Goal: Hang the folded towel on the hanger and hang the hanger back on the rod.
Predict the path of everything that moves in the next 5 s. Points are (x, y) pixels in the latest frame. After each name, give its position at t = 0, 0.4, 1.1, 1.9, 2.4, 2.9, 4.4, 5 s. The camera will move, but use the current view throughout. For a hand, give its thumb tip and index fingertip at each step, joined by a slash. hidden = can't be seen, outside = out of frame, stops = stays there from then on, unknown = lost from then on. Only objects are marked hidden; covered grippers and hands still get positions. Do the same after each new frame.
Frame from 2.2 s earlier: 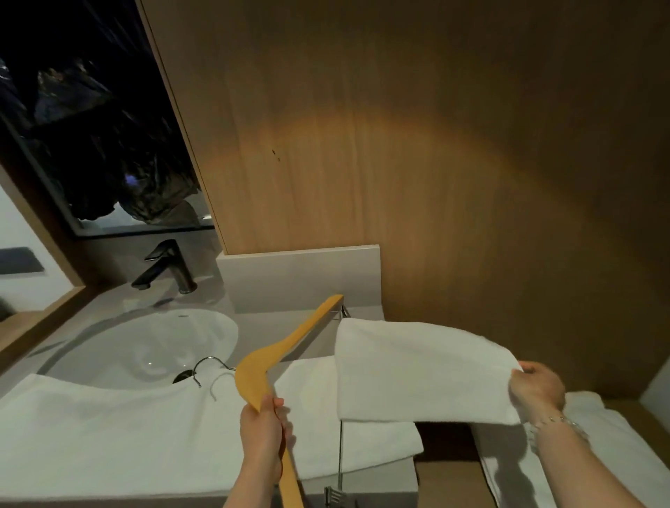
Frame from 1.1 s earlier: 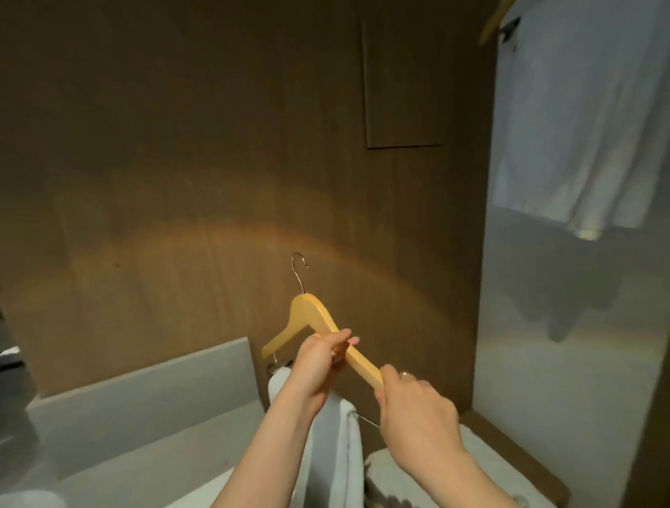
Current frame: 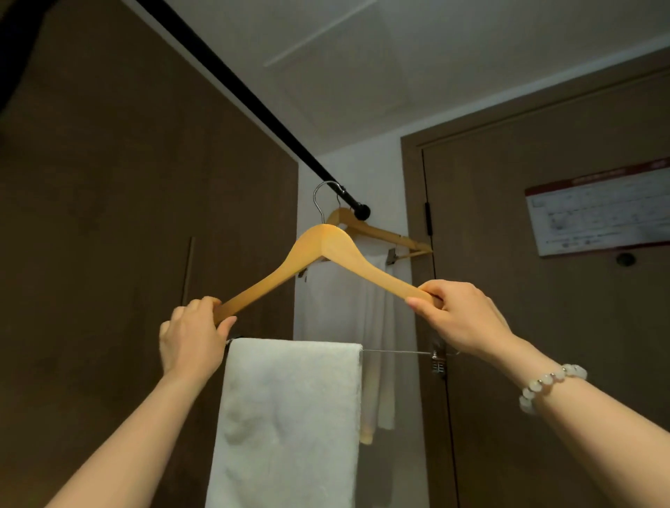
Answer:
wooden hanger with metal clips: (322, 249) (330, 225) (316, 221) (323, 203) (324, 204) (300, 295) stops
white folded towel: (288, 429) (294, 372) (314, 314) (302, 302) (312, 346) (319, 360) (330, 354) (331, 352)
left hand: (233, 313)/(214, 300) (243, 278)/(231, 275) (255, 270)/(250, 275) (260, 239)/(252, 241) (264, 251)/(260, 246) (296, 361)/(275, 349) (354, 439)/(351, 428) (357, 449)/(359, 437)
right hand: (405, 294)/(412, 307) (396, 255)/(398, 261) (358, 219)/(371, 218) (363, 210)/(376, 210) unknown

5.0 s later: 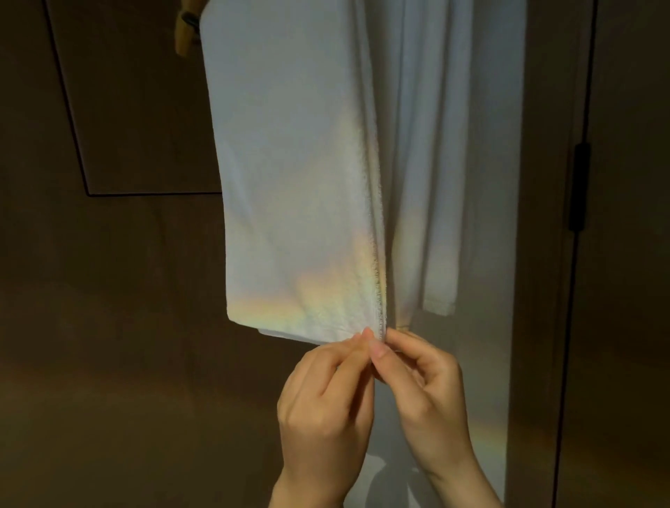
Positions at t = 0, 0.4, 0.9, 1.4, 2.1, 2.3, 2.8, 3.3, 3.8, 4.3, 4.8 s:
white folded towel: (298, 173) (329, 163) (324, 159) (319, 158) (343, 156) (334, 158) (328, 163) (317, 158) (302, 151) (293, 145) (282, 137)
left hand: (363, 354)/(367, 336) (301, 337)/(310, 340) (245, 305)/(264, 313) (277, 320)/(271, 368) (252, 308)/(241, 289) (285, 293)/(261, 274) (284, 331)/(286, 315) (283, 354)/(293, 356) (230, 337)/(244, 346) unknown
right hand: (360, 335)/(348, 352) (422, 292)/(408, 300) (431, 295)/(432, 297) (426, 295)/(424, 294) (432, 288)/(427, 291) (425, 287)/(420, 290) (417, 288)/(417, 293) (411, 296)/(400, 298) (383, 317)/(401, 308) unknown

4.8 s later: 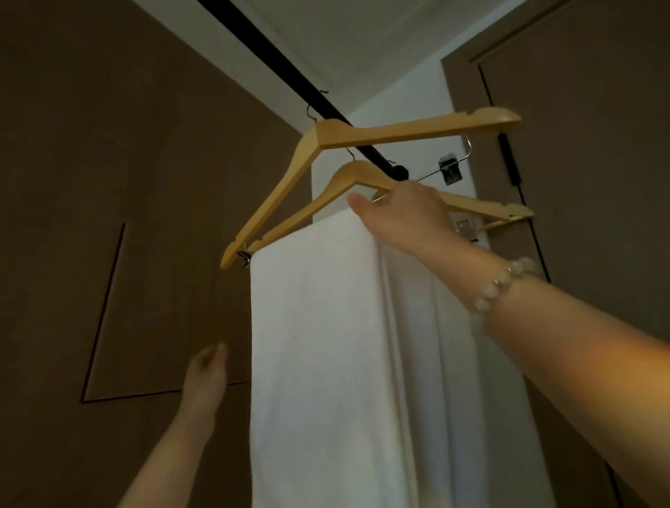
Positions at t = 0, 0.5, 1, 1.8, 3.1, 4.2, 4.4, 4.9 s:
wooden hanger with metal clips: (325, 136) (323, 144) (331, 149) (316, 158) hidden hidden hidden hidden
white folded towel: (327, 377) (353, 347) (360, 348) (336, 410) hidden hidden hidden hidden
left hand: (221, 347)/(220, 351) (228, 231)/(234, 230) (251, 244)/(259, 243) (169, 355)/(170, 357) unknown
right hand: (343, 191)/(365, 212) (396, 213)/(406, 214) (390, 221)/(403, 224) (306, 311)/(313, 293) unknown

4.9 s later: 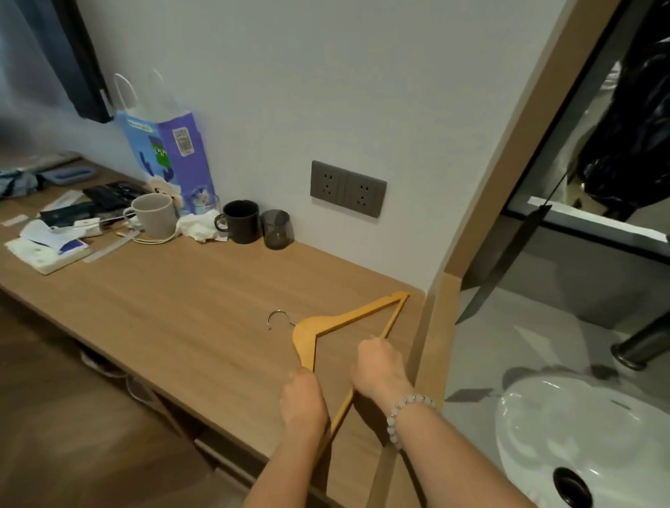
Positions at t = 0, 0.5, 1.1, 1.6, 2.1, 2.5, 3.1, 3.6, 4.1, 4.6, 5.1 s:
wooden hanger with wooden bar: (308, 331) (320, 300) (477, 379) outside outside outside outside outside outside outside outside
left hand: (311, 389)/(309, 382) (285, 368)/(291, 346) (451, 498)/(448, 453) outside outside outside outside outside outside outside outside
right hand: (360, 364)/(361, 361) (373, 329)/(374, 277) (580, 432)/(561, 404) outside outside outside outside outside outside outside outside

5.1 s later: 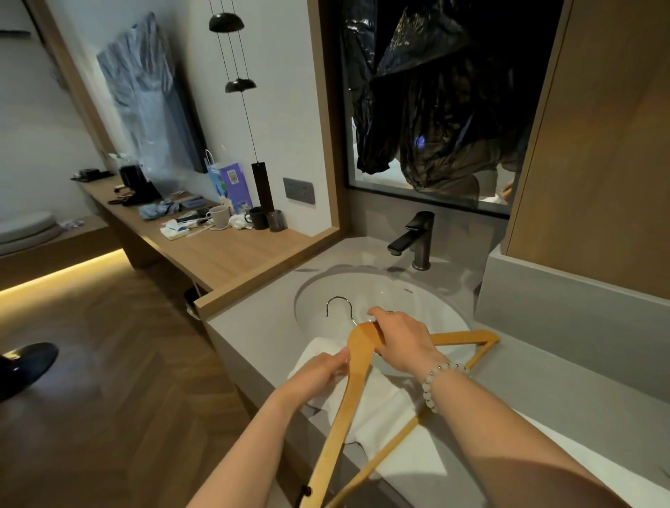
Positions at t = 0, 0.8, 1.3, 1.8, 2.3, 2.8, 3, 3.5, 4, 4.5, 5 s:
wooden hanger with wooden bar: (364, 338) (342, 335) (329, 332) (339, 329) (368, 328) (394, 336) (394, 346) (481, 324) outside outside hidden
long white folded towel: (408, 440) (424, 443) (415, 442) (449, 455) (480, 443) outside outside outside (629, 464) outside outside
left hand: (353, 343)/(362, 373) (335, 350)/(350, 377) (321, 352)/(339, 375) (335, 349)/(347, 367) (369, 352)/(373, 365) (392, 364)/(398, 377) (393, 367)/(408, 385) (462, 340)/(494, 366) (574, 285)/(561, 247) outside unknown
right hand: (376, 342)/(366, 305) (372, 360)/(366, 369) (370, 361)/(375, 355) (409, 388)/(402, 347) (565, 439)/(541, 384) outside outside (501, 377)/(492, 380) outside outside unknown

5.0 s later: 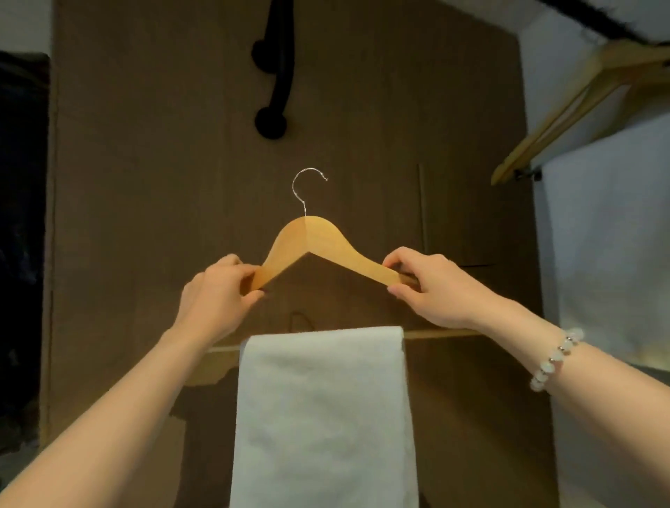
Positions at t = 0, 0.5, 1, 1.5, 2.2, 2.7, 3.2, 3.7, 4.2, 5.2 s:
wooden hanger with wooden bar: (308, 237) (450, 131) (526, 87) (547, 75) (575, 60) (545, 136) hidden hidden hidden hidden
long white folded towel: (325, 424) (489, 328) (556, 260) (572, 212) (545, 221) (557, 251) (590, 263) (585, 276) (595, 271) (627, 260)
left hand: (270, 285)/(263, 265) (411, 197)/(397, 189) (476, 143)/(468, 139) (505, 123)/(494, 125) (524, 106)/(510, 103) (523, 140)/(502, 129) outside/(666, 371) (634, 385)/(630, 373) (651, 370)/(656, 354) (612, 340)/(586, 329)
right hand: (382, 287)/(373, 266) (554, 139)/(602, 142) (625, 65)/outside (620, 42)/outside (650, 34)/outside outside outside (664, 336)/(653, 338) (668, 365)/(652, 358) outside

